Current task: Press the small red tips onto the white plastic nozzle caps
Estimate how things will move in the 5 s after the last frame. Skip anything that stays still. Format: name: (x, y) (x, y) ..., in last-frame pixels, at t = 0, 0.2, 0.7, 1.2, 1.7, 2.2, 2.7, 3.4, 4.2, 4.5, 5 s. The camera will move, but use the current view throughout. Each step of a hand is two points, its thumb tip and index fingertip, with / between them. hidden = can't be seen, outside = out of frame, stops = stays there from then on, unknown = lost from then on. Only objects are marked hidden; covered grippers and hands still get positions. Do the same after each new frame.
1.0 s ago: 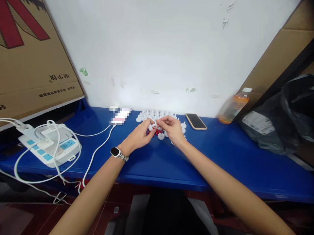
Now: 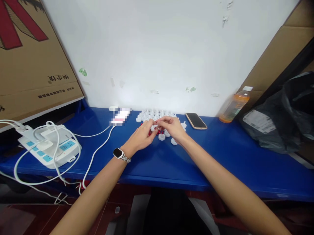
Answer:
white plastic nozzle cap: (154, 128) (153, 127) (154, 128) (152, 127) (152, 125) (157, 131) (164, 131) hidden hidden hidden hidden
white plastic nozzle cap: hidden hidden hidden hidden hidden hidden hidden (148, 124) (142, 125) (146, 125) (151, 127)
left hand: (158, 130)/(156, 129) (157, 128)/(155, 128) (157, 130)/(157, 130) (157, 128)/(156, 127) (157, 127)/(155, 126) (149, 128)/(150, 118) (145, 126)/(146, 124) (149, 126)/(149, 121) (146, 126)/(145, 126) (151, 127)/(150, 128) (157, 130)/(156, 128)
right hand: (157, 122)/(157, 123) (156, 121)/(159, 123) (158, 124)/(160, 125) (156, 121)/(158, 122) (157, 121)/(157, 125) (158, 128)/(160, 129) (162, 132)/(162, 132) (151, 121)/(152, 123) (149, 141)/(150, 141) (156, 125)/(156, 126) (155, 122)/(158, 123)

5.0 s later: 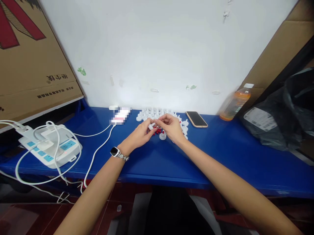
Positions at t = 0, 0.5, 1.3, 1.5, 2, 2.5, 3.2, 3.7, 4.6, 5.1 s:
white plastic nozzle cap: hidden hidden hidden hidden hidden (143, 120) (139, 119) (141, 118) (153, 121) (150, 119)
left hand: (157, 129)/(156, 127) (157, 126)/(156, 119) (145, 122)/(144, 119) (144, 124)/(144, 122) (141, 124)/(144, 124) (145, 123)/(144, 118) (142, 119)/(142, 117) (145, 118)/(145, 119) (157, 123)/(154, 116) (144, 115)/(148, 111)
right hand: (155, 120)/(158, 122) (156, 118)/(157, 125) (154, 118)/(155, 119) (154, 120)/(154, 121) (152, 121)/(151, 121) (145, 117)/(146, 119) (144, 131)/(145, 132) (150, 115)/(152, 118) (157, 112)/(164, 121) (148, 113)/(154, 115)

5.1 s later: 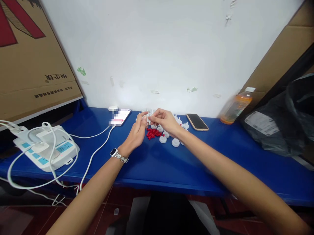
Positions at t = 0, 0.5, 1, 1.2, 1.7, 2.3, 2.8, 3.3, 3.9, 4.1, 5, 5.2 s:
white plastic nozzle cap: (150, 121) (145, 124) (145, 122) (145, 122) hidden hidden hidden hidden hidden hidden hidden hidden
white plastic nozzle cap: hidden hidden hidden hidden (146, 126) (143, 124) (144, 124) (155, 126) (151, 126) (155, 124) (175, 133) (174, 130)
left hand: (144, 117)/(148, 113) (140, 122)/(140, 122) (140, 124)/(140, 124) (140, 123)/(140, 124) (149, 129)/(149, 123) (146, 127)/(146, 123) (148, 126)/(148, 123) (157, 129)/(157, 126) (154, 126)/(155, 125) (152, 123)/(155, 120) (147, 127)/(147, 125) (149, 126)/(149, 124)
right hand: (148, 116)/(154, 118) (145, 123)/(145, 123) (144, 118)/(145, 118) (145, 119)/(145, 120) (151, 124)/(149, 123) (147, 138)/(151, 136) (152, 129)/(154, 133) (159, 118)/(162, 126) (157, 121)/(160, 129) (158, 120)/(163, 128) (174, 133)/(173, 132) (179, 129)/(177, 129)

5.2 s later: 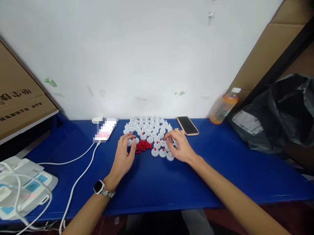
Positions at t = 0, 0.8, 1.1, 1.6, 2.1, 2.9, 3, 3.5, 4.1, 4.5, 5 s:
white plastic nozzle cap: hidden hidden (141, 137) (137, 138) (137, 140) (140, 144) (140, 144) (140, 145) (141, 142) (149, 139) hidden
left hand: (136, 142)/(137, 137) (136, 132)/(138, 130) (140, 143)/(141, 133) (140, 139)/(141, 136) (137, 143)/(141, 140) (145, 148)/(144, 146) (144, 147)/(143, 145) (144, 150)/(145, 141) (144, 150)/(144, 131) (137, 141)/(136, 126) (132, 138)/(134, 138)
right hand: (169, 141)/(167, 141) (148, 137)/(151, 136) (145, 135)/(146, 137) (150, 149)/(152, 148) (148, 140)/(148, 141) (139, 141)/(148, 141) (139, 140)/(147, 141) (142, 139)/(150, 145) (140, 142)/(146, 149) (147, 133)/(154, 141) (148, 137)/(154, 137)

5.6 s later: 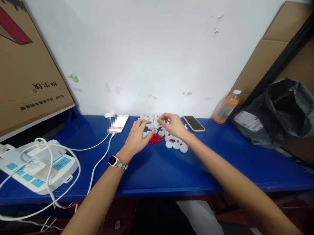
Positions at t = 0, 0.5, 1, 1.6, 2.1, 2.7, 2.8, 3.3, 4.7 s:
white plastic nozzle cap: (156, 124) (154, 131) (154, 130) (158, 131) (156, 131) (157, 131) (157, 130) (158, 128) hidden
left hand: (154, 131)/(153, 124) (157, 133)/(157, 129) (157, 133)/(156, 130) (160, 135)/(161, 131) (159, 134)/(160, 131) (160, 134)/(161, 132) (160, 133)/(160, 129) (159, 131)/(160, 123) (143, 129)/(144, 130)
right hand: (158, 121)/(158, 123) (162, 140)/(163, 139) (160, 126)/(160, 126) (159, 123)/(161, 126) (158, 124)/(159, 126) (160, 125)/(162, 127) (160, 123)/(163, 128) (165, 121)/(165, 133) (159, 125)/(158, 127)

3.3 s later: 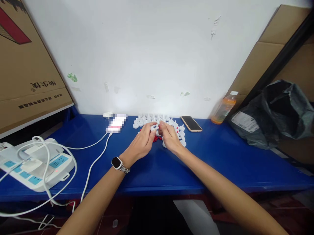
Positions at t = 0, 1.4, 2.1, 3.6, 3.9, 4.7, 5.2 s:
left hand: (155, 131)/(157, 124) (140, 129)/(142, 130) (142, 128)/(142, 129) (153, 135)/(152, 130) (155, 135)/(153, 130) (157, 136)/(156, 133) (157, 136)/(156, 132)
right hand: (161, 122)/(161, 133) (157, 125)/(156, 127) (148, 123)/(149, 124) (158, 130)/(157, 130) (157, 126)/(158, 128) (156, 125)/(159, 131) (157, 125)/(161, 134)

